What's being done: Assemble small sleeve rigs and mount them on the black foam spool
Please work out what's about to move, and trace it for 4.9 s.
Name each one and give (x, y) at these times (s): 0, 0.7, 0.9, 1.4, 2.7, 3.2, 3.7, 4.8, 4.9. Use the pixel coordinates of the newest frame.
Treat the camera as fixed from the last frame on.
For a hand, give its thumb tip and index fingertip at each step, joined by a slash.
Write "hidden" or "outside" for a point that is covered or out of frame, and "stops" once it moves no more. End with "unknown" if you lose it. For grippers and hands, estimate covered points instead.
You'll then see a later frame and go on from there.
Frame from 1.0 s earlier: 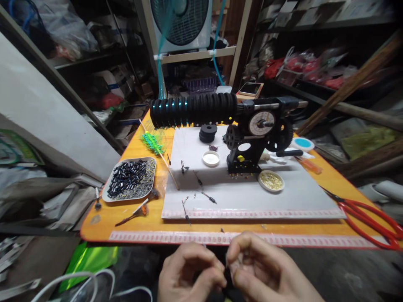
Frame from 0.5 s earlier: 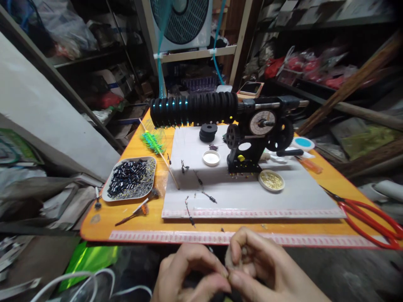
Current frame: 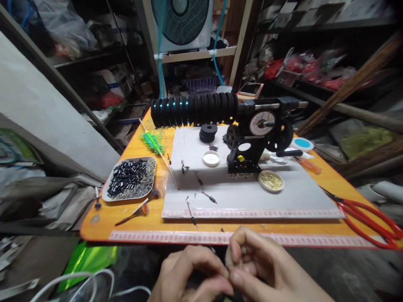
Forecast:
fishing line rig with black sleeve: (193, 220) (208, 204) (198, 216) (198, 209) (189, 208) (191, 209) (194, 210) (188, 207) (188, 207)
left hand: (231, 289)/(220, 271) (208, 250)/(214, 249) (206, 248)/(212, 247) (229, 249)/(240, 249) (203, 245)/(208, 255) (201, 238)/(207, 246) (208, 246)/(219, 249) (202, 238)/(212, 249) (202, 237)/(208, 247)
right hand: (221, 281)/(236, 268) (233, 257)/(229, 255) (236, 257)/(233, 261) unknown

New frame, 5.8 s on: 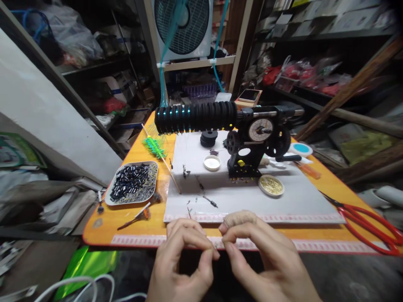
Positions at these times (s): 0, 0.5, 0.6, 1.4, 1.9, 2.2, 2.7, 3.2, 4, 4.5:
fishing line rig with black sleeve: (190, 214) (200, 221) (196, 221) (205, 224) (195, 215) (204, 211) (205, 205) (205, 200) (211, 200) (211, 200)
left hand: (206, 245)/(211, 253) (207, 247)/(213, 251) (208, 247)/(214, 252) (212, 252)/(212, 257) (213, 248)/(216, 253) (206, 243)/(221, 242) (209, 215)/(216, 217) stops
right hand: (232, 244)/(229, 248) (229, 244)/(224, 251) (228, 244)/(223, 251) (227, 260)/(213, 247) (233, 248)/(224, 250) (237, 238)/(234, 247) (236, 215)/(233, 221) (239, 216)/(238, 222) (245, 222)/(245, 225) (246, 221)/(244, 222)

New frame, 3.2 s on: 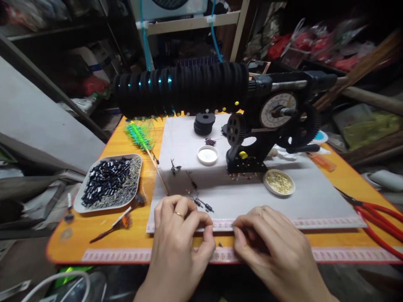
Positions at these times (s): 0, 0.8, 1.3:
right hand: (239, 224)/(238, 233) (247, 230)/(247, 236) (247, 230)/(245, 233)

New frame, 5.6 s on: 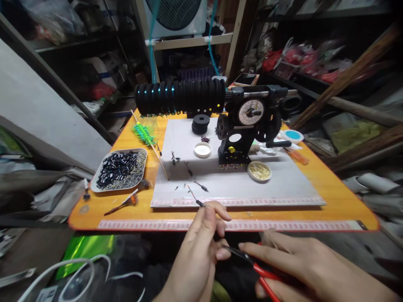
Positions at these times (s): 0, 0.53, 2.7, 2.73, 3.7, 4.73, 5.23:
red-handled scissors: hidden (258, 261) (346, 203) (346, 203) (346, 203) hidden hidden
fishing line rig with black sleeve: (199, 202) (195, 196) (171, 216) (170, 215) (183, 197) hidden hidden
left hand: (209, 204)/(227, 220) (205, 196)/(220, 207) unknown

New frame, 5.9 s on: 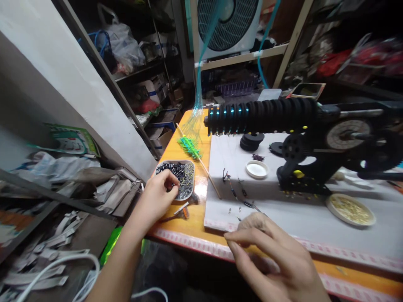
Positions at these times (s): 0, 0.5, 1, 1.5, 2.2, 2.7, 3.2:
fishing line rig with black sleeve: (234, 193) (231, 192) (219, 197) (230, 202) (224, 200) (229, 203) (226, 201)
small metal swivel: (178, 185) (183, 183) (218, 243) (228, 270) (230, 275) (232, 285) hidden
left hand: (175, 186)/(180, 185) (182, 184)/(183, 184) (219, 243)/(215, 236) (226, 269)/(223, 267) (230, 281)/(225, 278) (233, 290)/(228, 285) outside
right hand: (236, 243)/(227, 246) (238, 247)/(232, 257) (239, 270)/(241, 288) (243, 280)/outside (246, 289)/outside (242, 283)/outside (243, 291)/outside

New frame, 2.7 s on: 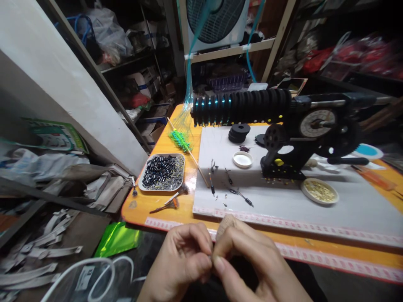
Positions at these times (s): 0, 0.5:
left hand: (211, 260)/(208, 257) (230, 274)/(229, 273)

